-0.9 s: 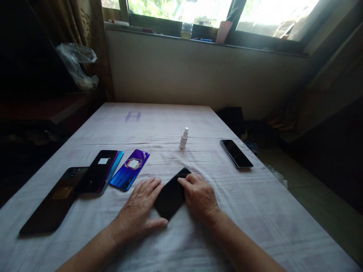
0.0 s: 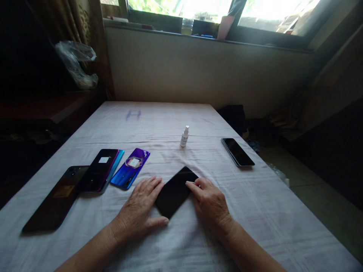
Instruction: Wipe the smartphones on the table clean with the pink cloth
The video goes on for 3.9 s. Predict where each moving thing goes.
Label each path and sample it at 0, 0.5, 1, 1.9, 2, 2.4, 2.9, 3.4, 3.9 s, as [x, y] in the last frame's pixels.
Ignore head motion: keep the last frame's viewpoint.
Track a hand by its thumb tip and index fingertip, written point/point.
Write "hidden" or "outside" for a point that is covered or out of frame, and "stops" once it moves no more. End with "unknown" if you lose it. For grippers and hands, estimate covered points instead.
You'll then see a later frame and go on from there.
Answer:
dark blue smartphone with white sticker: [175, 193] [176, 193] [177, 191] [175, 181] [175, 180] [172, 180] [176, 185] stops
left hand: [164, 219]/[165, 185] [165, 220]/[165, 184] [167, 215]/[166, 191] [161, 200]/[167, 192] [160, 199]/[166, 192] [159, 197]/[164, 190] [159, 202]/[169, 193] stops
right hand: [194, 190]/[185, 183] [197, 194]/[187, 186] [193, 197]/[184, 190] [188, 183]/[177, 177] [190, 177]/[180, 171] [182, 183]/[172, 176] [199, 173]/[189, 166] [201, 172]/[191, 164] [190, 184]/[179, 176]

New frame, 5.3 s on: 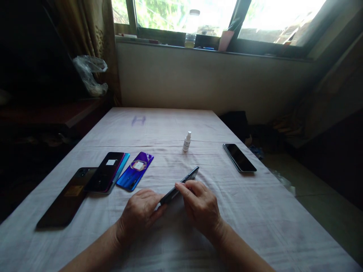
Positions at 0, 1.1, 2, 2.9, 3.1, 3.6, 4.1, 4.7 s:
dark blue smartphone with white sticker: [176, 189] [182, 184] [179, 181] [186, 179] [187, 179] [184, 183] [170, 190] [173, 190]
small pale pink cloth: hidden [193, 163] [191, 167] [199, 169] [199, 171] hidden hidden hidden
left hand: [163, 203]/[169, 199] [186, 170]/[183, 164] [176, 185]/[178, 181] [183, 187]/[186, 179] [183, 185]/[185, 181] [180, 188]/[181, 186] [156, 200]/[160, 194] [158, 201]/[161, 195]
right hand: [186, 193]/[175, 185] [198, 177]/[192, 160] [198, 179]/[188, 165] [206, 176]/[198, 166] [205, 177]/[197, 167] [202, 182]/[191, 172] [199, 182]/[189, 172] [204, 179]/[195, 170]

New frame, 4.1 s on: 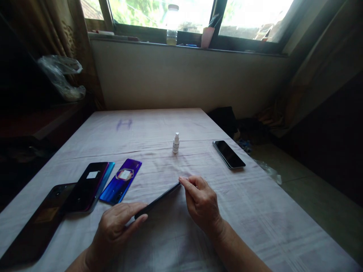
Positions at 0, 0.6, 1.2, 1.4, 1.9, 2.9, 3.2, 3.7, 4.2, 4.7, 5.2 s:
dark blue smartphone with white sticker: [159, 200] [162, 199] [162, 199] [162, 198] [164, 198] [166, 196] [166, 196] [171, 190] [170, 189] [182, 179] [179, 177]
small pale pink cloth: hidden hidden hidden hidden hidden hidden hidden [162, 196] [173, 184] [192, 171] [191, 166]
left hand: [143, 214]/[147, 207] [146, 214]/[149, 207] [147, 213]/[149, 206] [147, 212]/[150, 205] [148, 214]/[150, 206] [147, 215]/[150, 208] [145, 214]/[151, 209] [152, 208]/[157, 203] [169, 191]/[171, 186] [183, 176]/[177, 168] [176, 183]/[179, 176]
right hand: [189, 187]/[178, 177] [194, 183]/[184, 174] [194, 183]/[185, 175] [189, 187]/[179, 177] [186, 191]/[175, 183] [185, 191]/[173, 182] [181, 195]/[168, 185] [173, 205]/[158, 193] [186, 193]/[171, 181] [195, 181]/[191, 165] [198, 177]/[190, 161]

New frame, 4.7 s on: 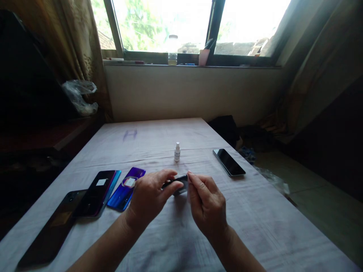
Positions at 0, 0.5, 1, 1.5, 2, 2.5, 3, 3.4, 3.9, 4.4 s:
dark blue smartphone with white sticker: [180, 185] [177, 183] [176, 190] [177, 192] [181, 190] [177, 198] [159, 214] [162, 211] stops
small pale pink cloth: [188, 178] [188, 173] [187, 185] [183, 181] hidden hidden hidden hidden hidden hidden
left hand: [181, 182]/[176, 176] [175, 189]/[178, 183] [176, 195]/[182, 187] [181, 192]/[186, 188] [180, 193]/[178, 198] [175, 201]/[174, 204] [149, 228]/[156, 217] [153, 224]/[158, 214] [151, 226]/[158, 213] [146, 228]/[158, 217]
right hand: [192, 187]/[186, 172] [195, 183]/[186, 169] [192, 189]/[184, 175] [193, 191]/[181, 179] [192, 189]/[184, 180] [190, 197]/[179, 187] [189, 198]/[178, 187] [186, 200]/[175, 191] [183, 202]/[172, 195] [176, 210]/[165, 202]

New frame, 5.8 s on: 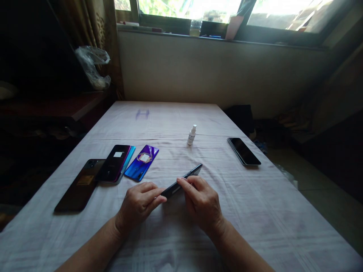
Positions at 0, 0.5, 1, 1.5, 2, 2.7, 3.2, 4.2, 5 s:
small pale pink cloth: hidden [170, 188] hidden hidden hidden hidden [194, 171] [198, 179] [200, 181]
left hand: [164, 197]/[167, 192] [163, 196]/[169, 192] [163, 195]/[165, 195] [162, 191]/[163, 195] [160, 191]/[154, 198] [167, 202]/[168, 180] [168, 198]/[167, 178] stops
right hand: [188, 188]/[177, 179] [174, 196]/[164, 188] [188, 185]/[178, 177] [196, 177]/[187, 169] [191, 166]/[187, 163] [196, 169]/[189, 166] [201, 175]/[192, 171] [208, 184]/[197, 179] [208, 187]/[198, 182]

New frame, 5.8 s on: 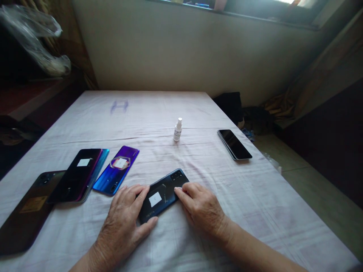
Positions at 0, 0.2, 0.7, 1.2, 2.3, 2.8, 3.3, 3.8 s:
small pale pink cloth: [182, 180] [181, 179] [180, 182] [185, 177] [178, 174] [177, 177] [175, 181] hidden
right hand: [182, 196]/[175, 189] [186, 184]/[178, 181] [186, 189]/[178, 182] [193, 181]/[184, 178] [183, 179]/[176, 175] [177, 177]/[169, 175] [180, 187]/[173, 182] [174, 182]/[167, 178]

